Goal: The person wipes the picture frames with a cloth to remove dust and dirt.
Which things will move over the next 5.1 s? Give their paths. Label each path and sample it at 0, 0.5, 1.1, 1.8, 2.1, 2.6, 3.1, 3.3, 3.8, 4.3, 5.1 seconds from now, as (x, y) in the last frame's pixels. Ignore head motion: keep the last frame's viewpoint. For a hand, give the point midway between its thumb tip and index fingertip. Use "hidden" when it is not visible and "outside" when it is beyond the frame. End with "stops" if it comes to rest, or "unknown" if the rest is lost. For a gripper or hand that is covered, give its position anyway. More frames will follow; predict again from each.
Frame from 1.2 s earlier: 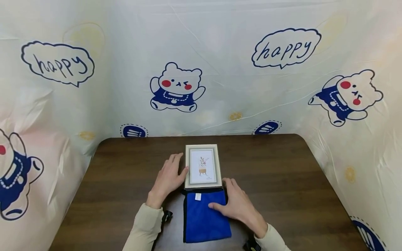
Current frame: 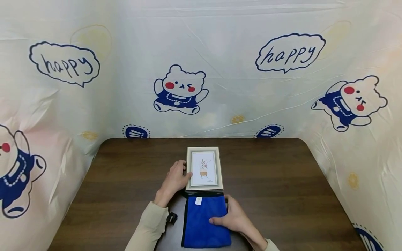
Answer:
blue cloth with black trim: (206, 221) (211, 216) (218, 200) (232, 164) (230, 152) (225, 142) (213, 131) (208, 129) (198, 139) (199, 145) (199, 146)
right hand: (208, 210) (206, 211) (219, 190) (231, 157) (227, 146) (219, 139) (211, 140) (207, 137) (189, 142) (186, 147) (186, 150)

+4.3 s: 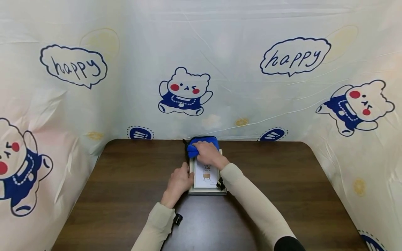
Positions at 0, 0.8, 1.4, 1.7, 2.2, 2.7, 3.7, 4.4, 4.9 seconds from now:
blue cloth with black trim: (202, 146) (202, 148) (203, 149) (207, 149) (214, 149) (222, 149) (222, 145) (204, 139) (200, 149)
right hand: (189, 149) (189, 152) (190, 152) (196, 151) (205, 152) (214, 151) (215, 142) (200, 140) (186, 152)

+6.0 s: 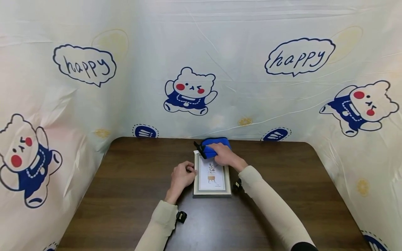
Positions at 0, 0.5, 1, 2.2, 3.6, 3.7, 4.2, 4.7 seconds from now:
blue cloth with black trim: (215, 148) (219, 148) (219, 149) (228, 144) (211, 155) (212, 155) (218, 156) (224, 156)
right hand: (206, 151) (211, 152) (212, 152) (223, 146) (200, 162) (201, 162) (208, 162) (215, 161)

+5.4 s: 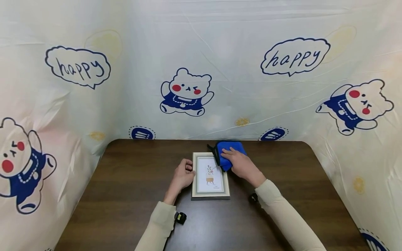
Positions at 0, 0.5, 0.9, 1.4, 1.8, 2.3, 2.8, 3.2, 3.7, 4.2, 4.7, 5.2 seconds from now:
blue cloth with black trim: (230, 155) (226, 146) (216, 138) (208, 151) (208, 155) (208, 155) (214, 156) (218, 156) (223, 155) (229, 154) (232, 151) (232, 156)
right hand: (222, 159) (221, 149) (210, 143) (194, 152) (194, 161) (194, 162) (201, 163) (205, 163) (211, 163) (218, 159) (227, 154) (227, 153)

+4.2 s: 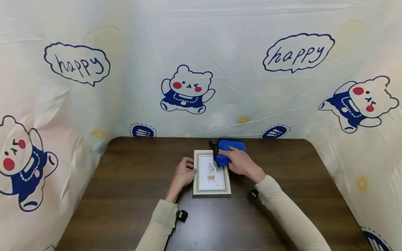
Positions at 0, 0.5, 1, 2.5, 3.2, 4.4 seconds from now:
blue cloth with black trim: (231, 152) (234, 149) (233, 154) (234, 158) (235, 161) (237, 168)
right hand: (219, 157) (228, 152) (228, 151) (229, 154) (229, 157) (231, 163)

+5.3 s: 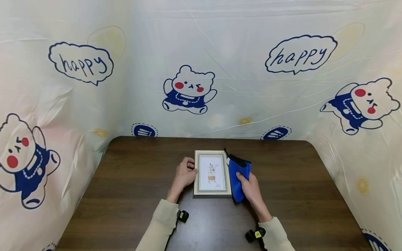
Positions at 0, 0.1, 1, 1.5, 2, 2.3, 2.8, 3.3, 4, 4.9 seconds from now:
blue cloth with black trim: (239, 177) (239, 178) (240, 187) (242, 195) (253, 187) (263, 171) (260, 158) (243, 157) (235, 160) (235, 163)
right hand: (233, 172) (233, 172) (234, 182) (235, 189) (251, 180) (261, 164) (255, 150) (237, 151) (228, 154) (227, 157)

